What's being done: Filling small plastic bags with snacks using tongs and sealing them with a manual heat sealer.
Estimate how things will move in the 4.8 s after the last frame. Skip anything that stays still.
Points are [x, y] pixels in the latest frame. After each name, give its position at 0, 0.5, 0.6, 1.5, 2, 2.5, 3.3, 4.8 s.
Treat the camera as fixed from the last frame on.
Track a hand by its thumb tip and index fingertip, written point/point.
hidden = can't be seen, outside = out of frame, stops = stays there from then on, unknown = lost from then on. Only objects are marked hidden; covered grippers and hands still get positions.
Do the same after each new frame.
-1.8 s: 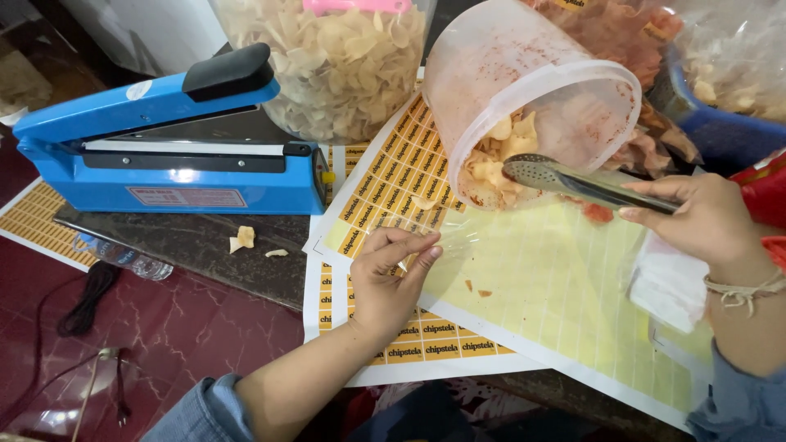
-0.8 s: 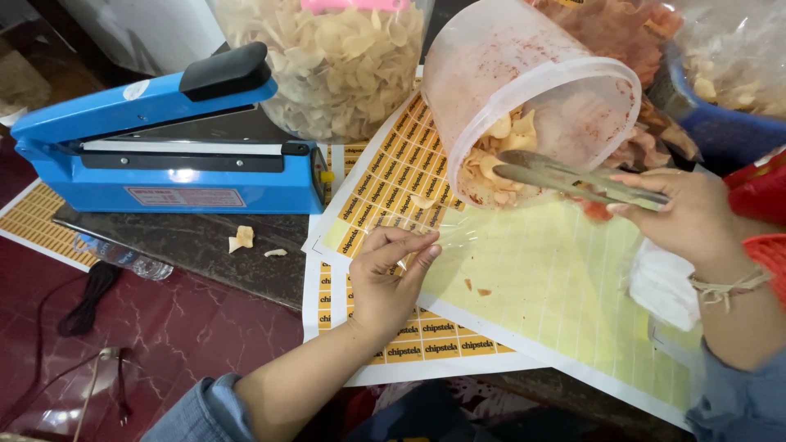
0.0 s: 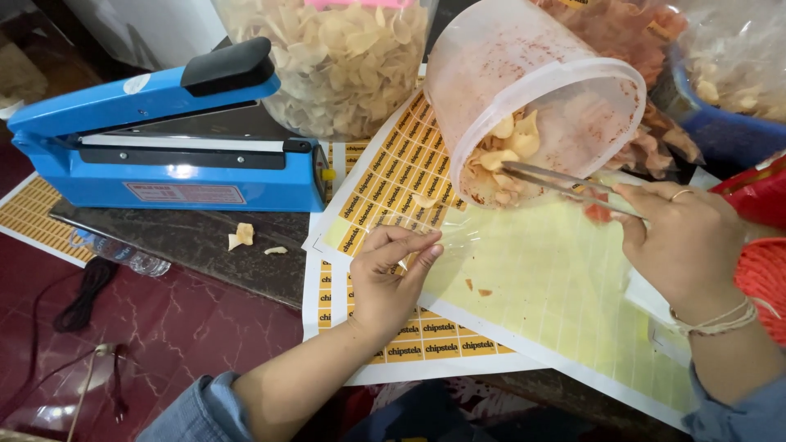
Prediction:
metal tongs: [580, 189] [587, 180] [593, 177] [615, 238] [609, 249] [601, 255] [566, 264] [552, 269]
small clear plastic bag: [437, 241] [437, 240] [436, 240] [433, 238] [432, 236] [439, 245] [457, 263] [459, 267]
pale round chip: hidden hidden hidden [490, 211] [485, 218] [478, 233] hidden [435, 266]
left hand: [439, 248]/[438, 234] [437, 247]/[435, 232] [438, 248]/[436, 233] [435, 246]/[432, 232] [433, 243]/[431, 228] [440, 251]/[438, 236] [476, 301]/[471, 260] [461, 296]/[450, 231]
right hand: [635, 213]/[622, 182] [651, 204]/[636, 176] [649, 201]/[645, 173] [710, 279]/[695, 240] [713, 284]/[708, 256] [705, 266]/[692, 255] [643, 261]/[608, 252] [629, 271]/[599, 256]

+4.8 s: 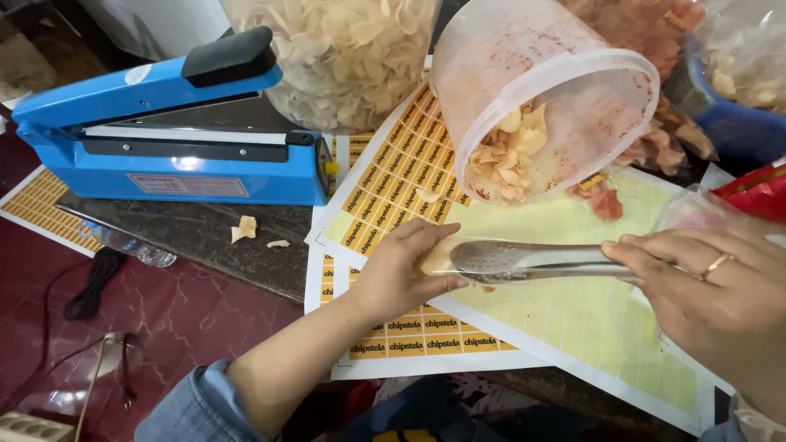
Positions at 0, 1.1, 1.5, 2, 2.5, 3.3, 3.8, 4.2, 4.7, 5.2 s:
metal tongs: [559, 262] [566, 272] [552, 281] [611, 274] [652, 182] [562, 173] [593, 170] [582, 179] [602, 168] [631, 194]
small clear plastic bag: [464, 259] [475, 270] [478, 280] [479, 271] [477, 255] [472, 257] [458, 238] [452, 231] [450, 229] [446, 226]
pale round chip: [440, 258] [445, 263] [448, 265] [453, 267] [444, 257] [439, 259] [427, 249] [421, 244] [419, 242] [415, 240]
left hand: [465, 288]/[455, 222] [468, 304]/[464, 234] [470, 308]/[469, 243] [465, 290]/[466, 247] [464, 280]/[448, 240] [461, 282]/[445, 239] [459, 266]/[436, 230] [454, 256]/[425, 226] [453, 254]/[424, 224] [451, 254]/[417, 222]
right hand: [639, 265]/[609, 250] [650, 278]/[613, 261] [635, 280]/[593, 275] [697, 284]/[687, 275] [691, 224]/[690, 200] [615, 190]/[589, 169] [631, 196]/[640, 166] [610, 205]/[618, 172] [636, 197]/[645, 164] [681, 226]/[676, 183]

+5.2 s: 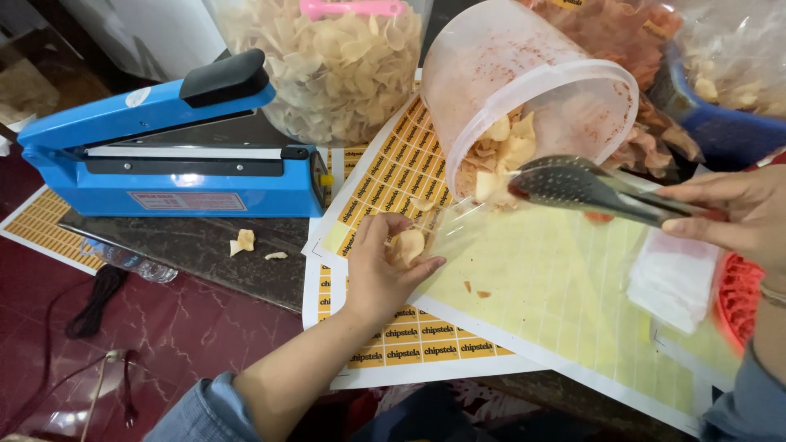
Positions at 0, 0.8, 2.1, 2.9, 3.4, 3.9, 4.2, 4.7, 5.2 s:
metal tongs: [614, 196] [608, 203] [613, 196] [581, 245] [564, 243] [557, 241] [543, 250] [571, 251] [629, 255]
small clear plastic bag: [436, 232] [433, 228] [441, 227] [460, 254] [452, 254] [455, 250] [453, 258] [456, 260] [466, 267]
pale round chip: [407, 247] [401, 245] [420, 243] [436, 263] hidden hidden hidden hidden hidden
pale curled chip: [494, 187] [492, 196] [494, 180] [465, 259] [455, 257] [447, 255] [435, 265] [435, 265] [445, 269]
left hand: [441, 259]/[408, 229] [441, 258]/[397, 227] [407, 231]/[408, 245] [430, 245]/[433, 240] [444, 284]/[433, 237] [442, 277]/[431, 229] [449, 281]/[435, 239] [458, 283]/[437, 252] [447, 288]/[439, 259]
right hand: [663, 226]/[656, 184] [662, 232]/[650, 192] [658, 226]/[647, 191] [633, 262]/[609, 231] [609, 260]/[589, 228] [599, 260]/[582, 233] [587, 267]/[567, 241] [616, 267]/[593, 232] [685, 266]/[658, 228]

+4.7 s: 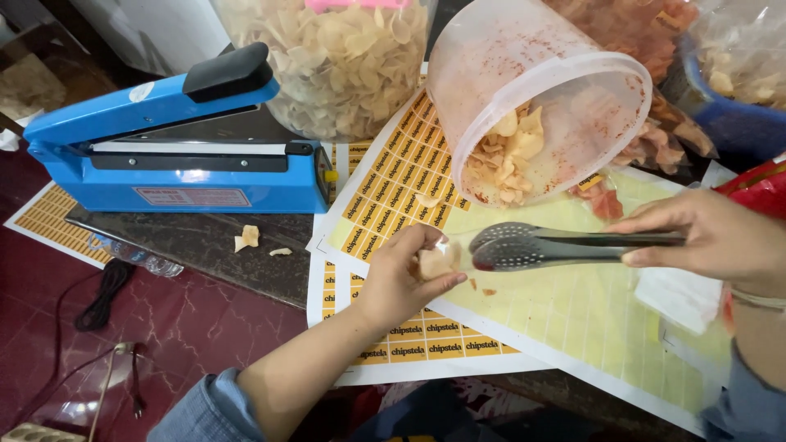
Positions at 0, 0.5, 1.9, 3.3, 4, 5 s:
metal tongs: [577, 248] [638, 252] [614, 175] [570, 172] [568, 173] [576, 182]
small clear plastic bag: [461, 257] [471, 264] [448, 232] [444, 246] [447, 245] [443, 233]
left hand: [462, 280]/[441, 248] [450, 285]/[443, 255] [448, 263]/[442, 239] [431, 270]/[439, 245] [439, 267]/[442, 240] [446, 258]/[438, 231]
right hand: [624, 265]/[601, 229] [695, 264]/[668, 225] [657, 201]/[659, 156] [626, 180]/[602, 170] [615, 193]/[596, 174] [606, 202]/[611, 178]

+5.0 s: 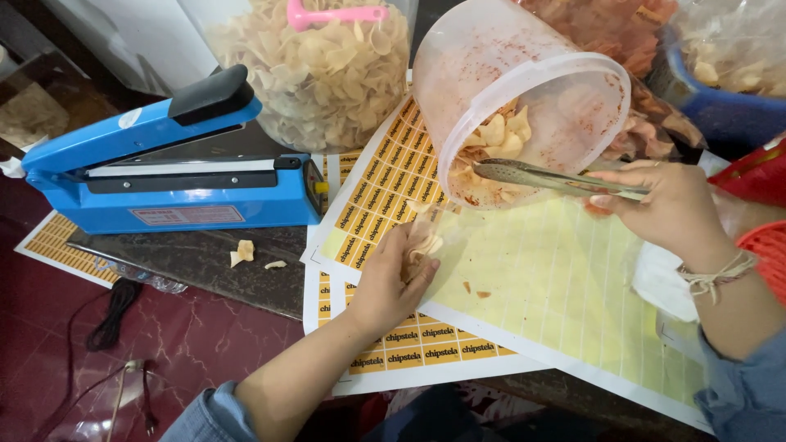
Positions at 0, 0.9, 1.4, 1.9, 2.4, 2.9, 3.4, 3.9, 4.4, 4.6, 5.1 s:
metal tongs: [560, 180] [594, 172] [567, 211] [577, 218] [612, 175] [548, 190] [575, 177] [603, 203] [613, 192] [624, 175] [571, 191]
small clear plastic bag: [429, 238] [426, 238] [429, 238] [429, 241] [425, 234] [411, 223] [414, 221] [431, 232] [420, 230] [397, 212] [408, 216]
left hand: [433, 262]/[424, 237] [433, 265]/[423, 246] [435, 266]/[429, 240] [436, 267]/[426, 241] [432, 262]/[422, 236] [422, 250]/[413, 231] [425, 250]/[416, 230] [432, 261]/[423, 224] [426, 255]/[413, 220] [411, 242]/[406, 223] [417, 247]/[411, 228]
right hand: [591, 199]/[595, 175] [647, 203]/[649, 164] [619, 237]/[617, 194] [629, 244]/[621, 195] [659, 205]/[661, 158] [597, 200]/[585, 180] [622, 193]/[630, 162] [659, 224]/[656, 186] [673, 225]/[662, 178] [675, 205]/[677, 157] [600, 215]/[593, 178]

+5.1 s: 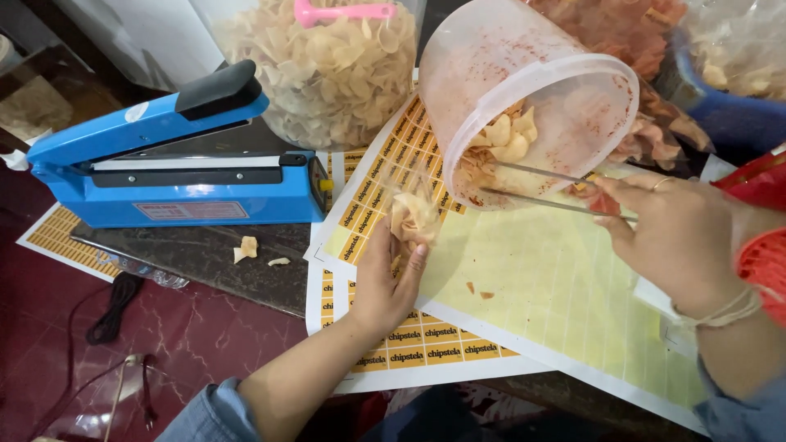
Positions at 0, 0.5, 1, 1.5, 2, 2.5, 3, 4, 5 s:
metal tongs: [577, 193] [548, 179] [558, 177] [602, 172] [598, 207] [612, 186] [631, 182] [593, 152] [574, 125]
small clear plastic bag: [414, 215] [415, 221] [418, 223] [427, 231] [438, 234] [403, 210] [406, 213] [423, 235] [411, 227]
left hand: [423, 246]/[417, 227] [425, 250]/[420, 223] [426, 250]/[415, 223] [434, 255]/[420, 224] [439, 262]/[424, 230] [418, 243]/[404, 229] [415, 243]/[401, 215] [428, 255]/[411, 231] [425, 251]/[410, 226]
right hand: [606, 217]/[600, 180] [600, 204]/[579, 178] [595, 194]/[593, 172] [646, 198]/[649, 162] [648, 234]/[643, 191] [668, 229]/[661, 178] [676, 208]/[681, 160] [612, 200]/[647, 140] [620, 167]/[622, 126]

